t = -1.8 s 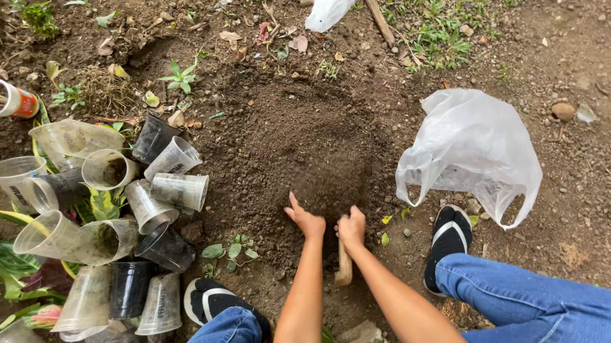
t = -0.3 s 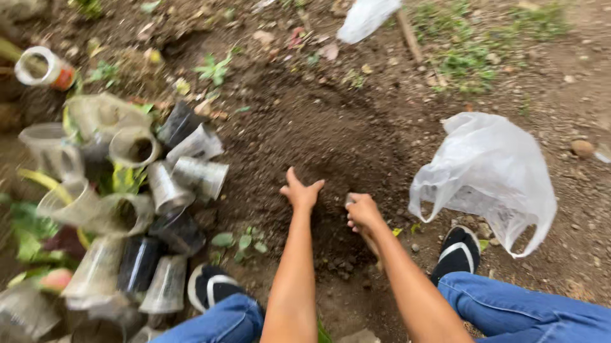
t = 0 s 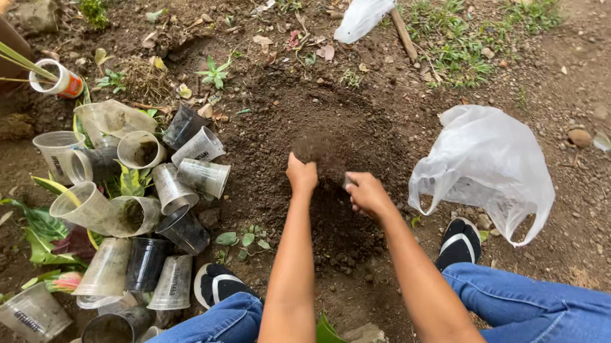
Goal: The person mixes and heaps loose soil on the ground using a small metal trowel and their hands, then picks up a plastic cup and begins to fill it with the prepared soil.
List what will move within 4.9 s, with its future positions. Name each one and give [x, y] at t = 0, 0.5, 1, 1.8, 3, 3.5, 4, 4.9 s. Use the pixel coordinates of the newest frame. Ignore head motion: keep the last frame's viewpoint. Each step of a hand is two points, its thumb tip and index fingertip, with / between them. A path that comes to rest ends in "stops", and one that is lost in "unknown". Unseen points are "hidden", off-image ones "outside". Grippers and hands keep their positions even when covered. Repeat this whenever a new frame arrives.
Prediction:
wooden-handled metal trowel blade: [363, 196] [380, 181] [364, 190] [362, 230] [393, 181] [378, 190] [362, 181] [372, 172]
left hand: [313, 161]/[302, 153] [315, 146]/[302, 144] [327, 133]/[317, 131] [319, 216]/[306, 184] [315, 139]/[310, 147] [309, 151]/[286, 151] [338, 143]/[318, 130] [306, 138]/[305, 136]
right hand: [346, 186]/[342, 182] [362, 171]/[361, 152] [352, 185]/[341, 170] [348, 220]/[348, 210] [383, 171]/[376, 156] [375, 183]/[377, 173] [352, 172]/[347, 172] [361, 165]/[357, 146]

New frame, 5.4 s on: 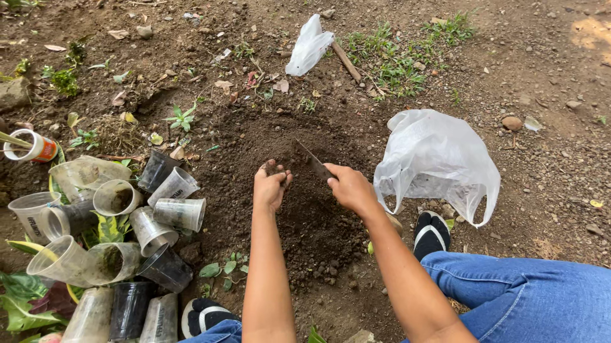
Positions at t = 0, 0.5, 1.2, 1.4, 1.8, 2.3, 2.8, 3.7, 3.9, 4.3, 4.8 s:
wooden-handled metal trowel blade: [342, 185] [350, 185] [339, 188] [335, 183] [317, 179] [299, 185] [295, 188] [307, 186] [317, 193] [308, 214] [290, 220]
dirty clear plastic cup: [180, 213] [180, 213] [180, 213] [180, 213] [180, 213] [180, 213] [180, 213] [249, 187] [249, 194] [260, 199] [257, 195]
left hand: [281, 169]/[279, 163] [275, 177]/[262, 180] [284, 182]/[272, 170] [277, 178]/[270, 173] [283, 191]/[276, 181] [276, 209]/[263, 195] [227, 217]/[229, 215] [250, 203]/[262, 205] [231, 202]/[228, 207] [241, 189]/[255, 186] [226, 180]/[244, 176]
right hand: [329, 180]/[323, 164] [340, 181]/[333, 167] [326, 186]/[316, 168] [323, 185]/[312, 166] [312, 179]/[305, 164] [295, 183]/[289, 172] [290, 184]/[282, 175] [298, 186]/[291, 176] [306, 194]/[299, 183] [299, 218]/[282, 207] [281, 223]/[270, 208]

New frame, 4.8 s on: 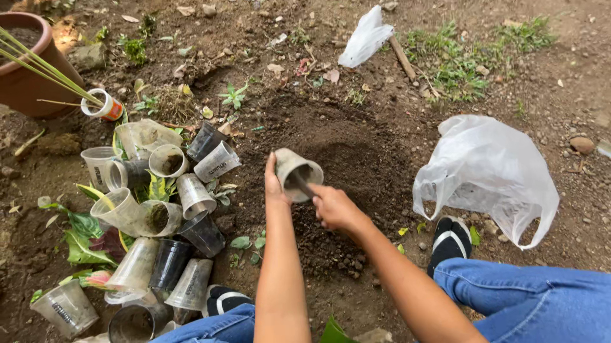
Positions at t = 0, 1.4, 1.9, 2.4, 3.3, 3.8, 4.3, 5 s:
wooden-handled metal trowel blade: [323, 202] [331, 226] [325, 218] [319, 239] [327, 218] [321, 221] [346, 224] [328, 232]
dirty clear plastic cup: [297, 173] [305, 182] [301, 184] [295, 186] [301, 181] [298, 179] [307, 185] [302, 189]
left hand: [271, 156]/[287, 156] [287, 158]/[302, 159] [272, 164]/[291, 155] [269, 168]/[294, 157] [276, 177]/[297, 167] [283, 169]/[299, 165] [297, 174]/[303, 176] [277, 172]/[297, 168]
right hand: [314, 203]/[306, 188] [314, 209]/[307, 191] [314, 213]/[311, 199] [306, 215]/[299, 197] [316, 206]/[305, 193] [314, 220]/[305, 199] [335, 216]/[322, 196] [315, 215]/[304, 203]

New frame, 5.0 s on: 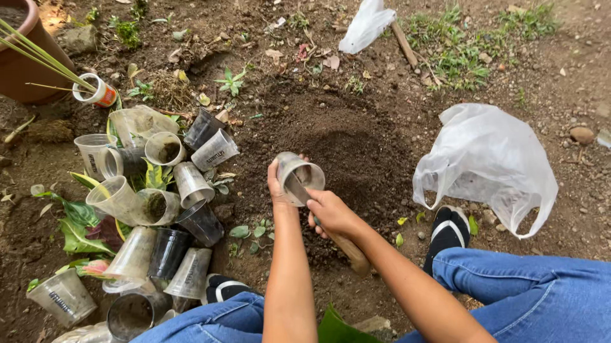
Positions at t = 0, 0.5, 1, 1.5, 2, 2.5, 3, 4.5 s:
wooden-handled metal trowel blade: [326, 219] [326, 219] [313, 210] [328, 220] [307, 218] [327, 212] [326, 214] [306, 221]
dirty clear plastic cup: [299, 176] [300, 182] [301, 176] [298, 179] [277, 173] [302, 172] [286, 170] [277, 185]
left hand: [273, 160]/[293, 156] [276, 157]/[290, 159] [274, 158]/[285, 155] [277, 150]/[292, 155] [264, 155]/[281, 153] [279, 158]/[294, 155] [276, 158]/[283, 157] [271, 180]/[255, 185]
right hand: [312, 203]/[300, 191] [311, 201]/[301, 193] [309, 192]/[305, 180] [309, 200]/[296, 172] [300, 206]/[290, 184] [311, 199]/[301, 183] [309, 199]/[302, 181] [295, 208]/[287, 207]

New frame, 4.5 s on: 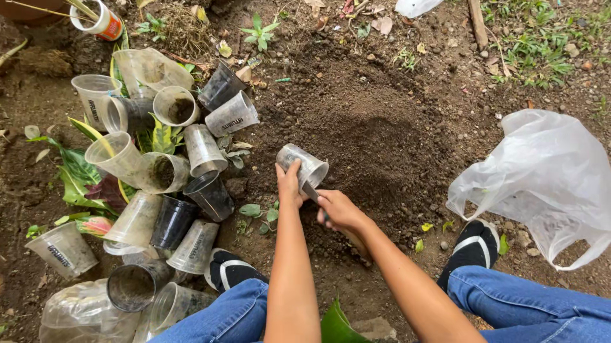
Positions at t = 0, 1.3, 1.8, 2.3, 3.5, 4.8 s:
wooden-handled metal trowel blade: [329, 213] [337, 206] [356, 197] [351, 200] [361, 200] [362, 163]
dirty clear plastic cup: [303, 166] [310, 163] [305, 164] [301, 164] [313, 159] [272, 94]
left hand: [297, 160]/[278, 160] [296, 163]/[303, 164] [301, 158]/[304, 159] [295, 154]/[305, 157] [314, 159]/[319, 155] [296, 101]/[254, 97]
right hand: [321, 197]/[312, 195] [332, 198]/[322, 187] [342, 194]/[334, 184] [343, 194]/[335, 183] [345, 189]/[335, 172] [358, 160]/[353, 149]

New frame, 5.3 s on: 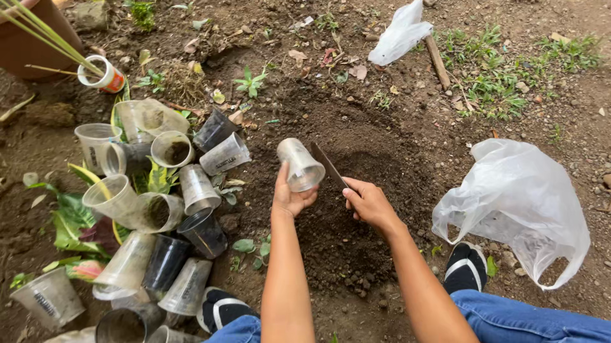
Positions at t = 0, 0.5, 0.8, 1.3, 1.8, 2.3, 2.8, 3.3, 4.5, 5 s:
wooden-handled metal trowel blade: [351, 193] [349, 216] [359, 219] [362, 224] [397, 217] [373, 217] [368, 217] [347, 221] [355, 223] [345, 225]
dirty clear plastic cup: [301, 164] [307, 184] [312, 180] [313, 181] [295, 182] [289, 201] [293, 196] [295, 205] [302, 200] [300, 201]
left hand: [283, 162]/[300, 166] [287, 177]/[309, 177] [295, 178]/[321, 175] [300, 178]/[315, 172] [297, 191]/[276, 174] [276, 202]/[255, 198] [276, 196]/[264, 189] [289, 196]/[271, 188] [292, 195]/[295, 196] [284, 200]/[288, 203]
right hand: [345, 192]/[339, 177] [341, 216]/[334, 209] [346, 218]/[339, 213] [349, 220]/[337, 209] [383, 219]/[371, 206] [364, 214]/[355, 203] [361, 215]/[353, 203] [345, 216]/[337, 206] [349, 220]/[344, 213] [341, 226]/[330, 215]

